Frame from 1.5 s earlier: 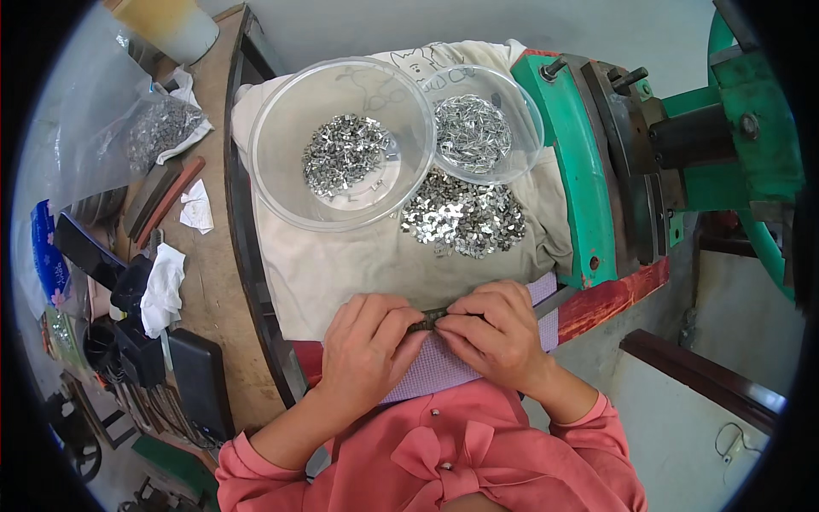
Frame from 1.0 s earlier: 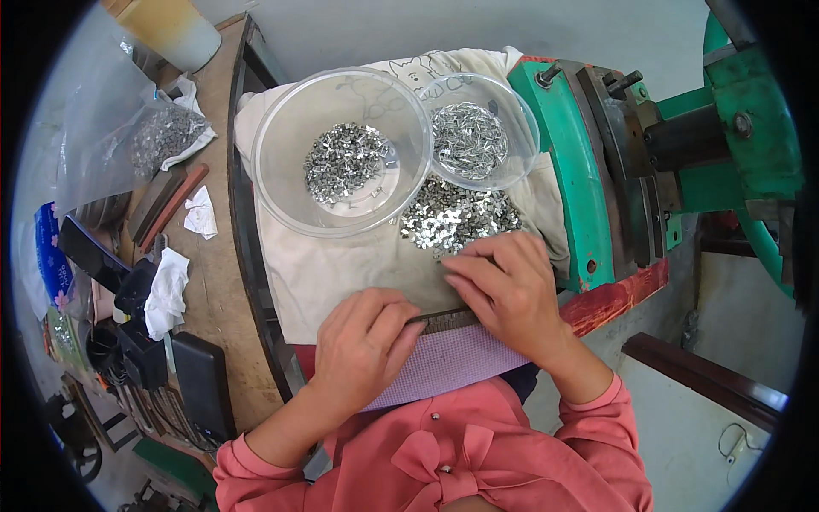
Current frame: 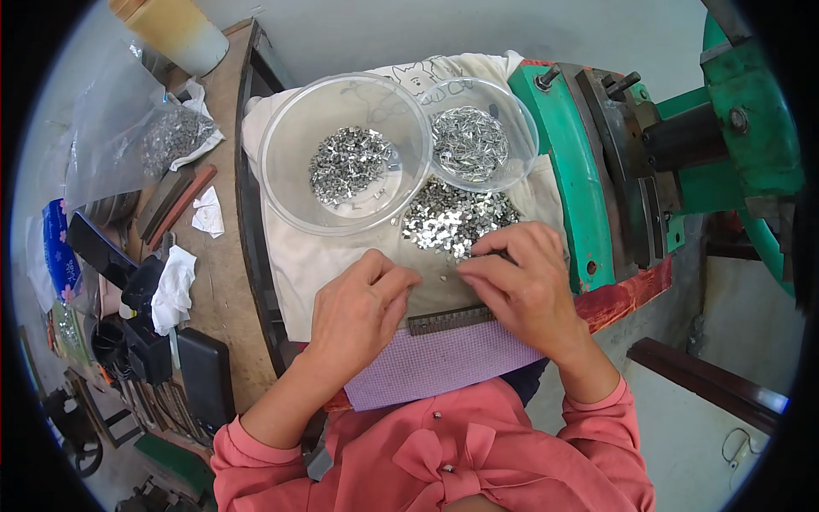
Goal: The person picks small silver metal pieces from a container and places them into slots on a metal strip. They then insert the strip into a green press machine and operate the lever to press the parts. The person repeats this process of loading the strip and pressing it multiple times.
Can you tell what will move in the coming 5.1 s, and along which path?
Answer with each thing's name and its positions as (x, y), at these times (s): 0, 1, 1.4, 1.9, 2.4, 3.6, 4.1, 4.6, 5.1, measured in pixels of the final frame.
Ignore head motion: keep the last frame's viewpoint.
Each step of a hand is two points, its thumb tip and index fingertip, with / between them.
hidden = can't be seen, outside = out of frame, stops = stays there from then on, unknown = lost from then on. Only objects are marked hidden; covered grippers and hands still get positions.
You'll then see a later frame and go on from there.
left hand: (403, 291)/(404, 285) (405, 313)/(405, 306) (431, 331)/(432, 323) (420, 334)/(424, 326) (402, 304)/(407, 296) (428, 329)/(423, 321) (429, 334)/(424, 324) (429, 341)/(426, 319) (425, 346)/(420, 329)
right hand: (473, 280)/(469, 271) (465, 279)/(468, 267) (452, 284)/(456, 278) (457, 288)/(461, 282) (474, 286)/(479, 275) (451, 262)/(451, 255) (485, 321)/(490, 312) (463, 328)/(466, 316) (476, 275)/(474, 267)

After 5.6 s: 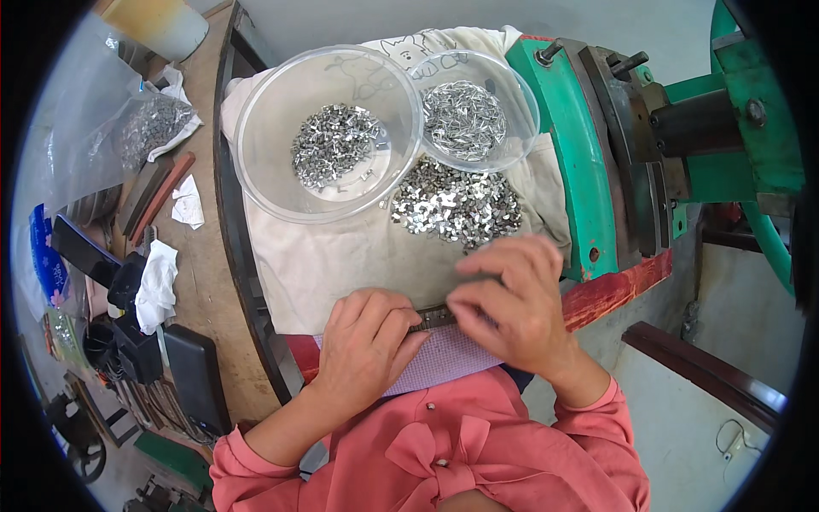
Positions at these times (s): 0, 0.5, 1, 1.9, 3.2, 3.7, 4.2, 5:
slotted dark metal strip: (433, 317) (439, 315) (435, 316) (435, 316) (456, 308) (454, 310) (437, 314) (419, 318)
left hand: (418, 337)/(412, 321) (425, 333)/(422, 315) (422, 248)/(423, 236) (408, 280)/(409, 273) (438, 323)/(443, 313) (436, 323)/(441, 318) (416, 333)/(414, 317) (401, 335)/(403, 322)
right hand: (461, 303)/(464, 297) (475, 265)/(477, 254) (469, 268)/(471, 259) (485, 279)/(490, 268) (480, 318)/(478, 306) (479, 325)/(471, 313) (472, 323)/(465, 314) (443, 330)/(436, 319)

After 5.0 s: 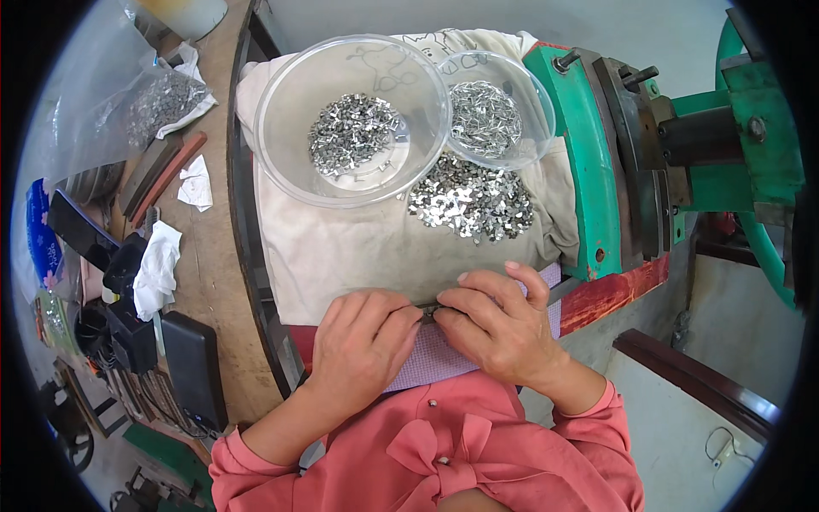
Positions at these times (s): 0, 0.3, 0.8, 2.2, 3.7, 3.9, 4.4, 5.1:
bunch of small silver wire pins: hidden hidden hidden hidden hidden hidden (464, 116) (501, 95)
left hand: (408, 329)/(413, 316) (411, 326)/(413, 317) (392, 331)/(391, 318) (408, 335)/(409, 319) (394, 323)/(393, 308) (386, 322)/(385, 307) (385, 335)/(381, 314) (495, 105)/(485, 82)
right hand: (451, 325)/(445, 313) (461, 323)/(454, 311) (449, 329)/(441, 320) (460, 319)/(459, 310) (469, 123)/(470, 123) (463, 127)/(467, 120) (475, 122)/(471, 117) (506, 88)/(494, 91)

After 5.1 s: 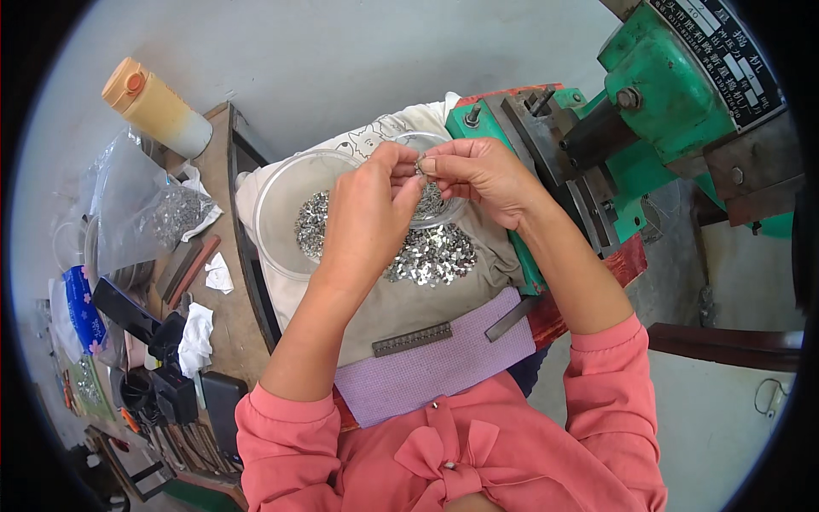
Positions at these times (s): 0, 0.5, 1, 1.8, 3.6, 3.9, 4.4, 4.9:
slotted dark metal strip: (412, 339) (412, 339) (412, 339) (406, 343) (386, 347) stops
left hand: (415, 178)/(406, 161) (410, 172)/(405, 175) (412, 167)/(414, 159) (385, 363)/(378, 337) (374, 366)/(369, 349) stops
right hand: (421, 161)/(419, 163) (425, 161)/(416, 167) (418, 152)/(413, 157) (400, 317)/(405, 311) (379, 350)/(381, 337) (380, 350)/(385, 337) (386, 349)/(391, 336) (397, 347)/(402, 334)

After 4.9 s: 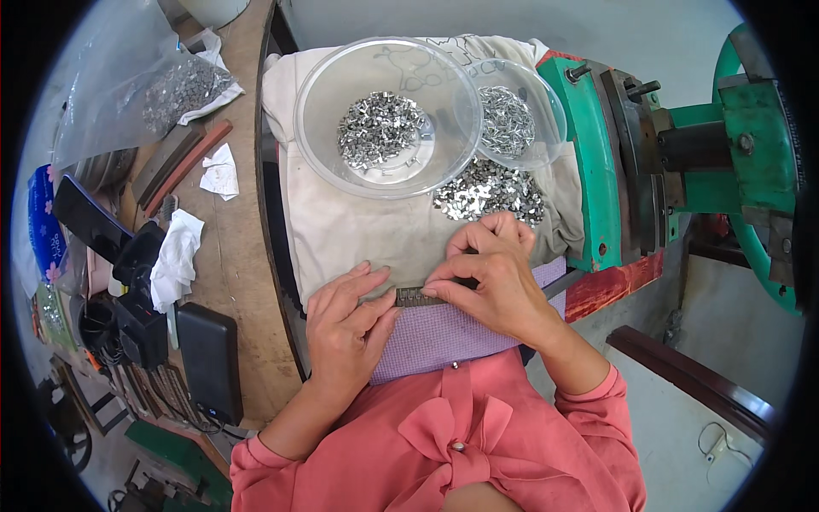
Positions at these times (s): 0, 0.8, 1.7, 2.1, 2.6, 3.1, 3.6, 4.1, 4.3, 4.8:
slotted dark metal strip: (422, 296) hidden (434, 295) (437, 294) (438, 294) (439, 295) (440, 295) (439, 293) (429, 294) (413, 297)
right hand: (430, 296)/(438, 282) (448, 295)/(455, 280) (460, 293)/(467, 280) (469, 292)/(476, 279) (479, 288)/(484, 278) (473, 287)/(481, 278) (481, 290)/(488, 280) (468, 286)/(469, 274) (432, 289)/(436, 276) (407, 297)/(411, 284)

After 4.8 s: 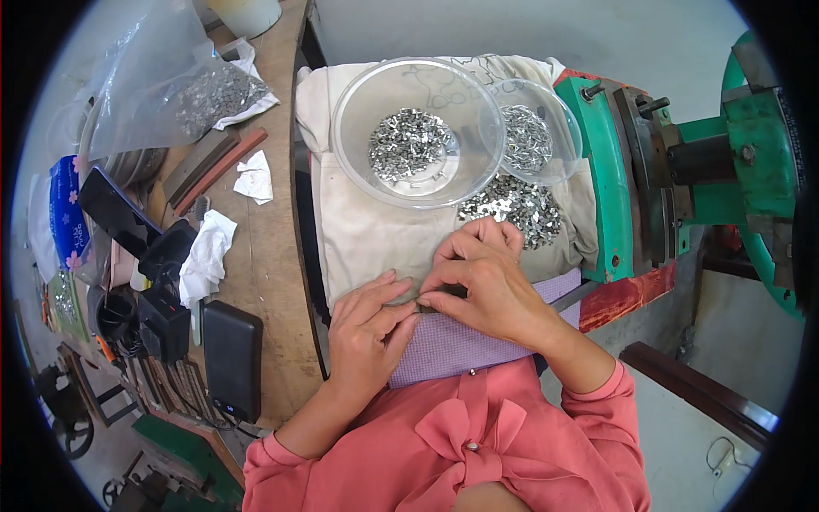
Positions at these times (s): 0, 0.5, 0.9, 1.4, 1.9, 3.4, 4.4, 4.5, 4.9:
slotted dark metal strip: (435, 305) (466, 300) (461, 301) (460, 303) (457, 302) (460, 301) (491, 318) (534, 317) (672, 253)
flat plain metal bar: (573, 296) (573, 296) (573, 296) (566, 301) (566, 302) (465, 306) (517, 320) (564, 321) (687, 258)
left hand: (412, 321)/(411, 306) (430, 341)/(449, 316) (437, 341)/(463, 306) (424, 340)/(444, 309) (401, 320)/(403, 300) (416, 318)/(404, 317) (433, 327)/(446, 309) (475, 322)/(498, 305) (655, 219)/(663, 214)
right hand: (430, 303)/(434, 292) (531, 187)/(539, 180) (529, 235)/(536, 224) (555, 319)/(565, 303) (567, 315)/(578, 294) (492, 311)/(503, 282) (519, 329)/(536, 311) (555, 327)/(576, 311) (667, 280)/(684, 273)

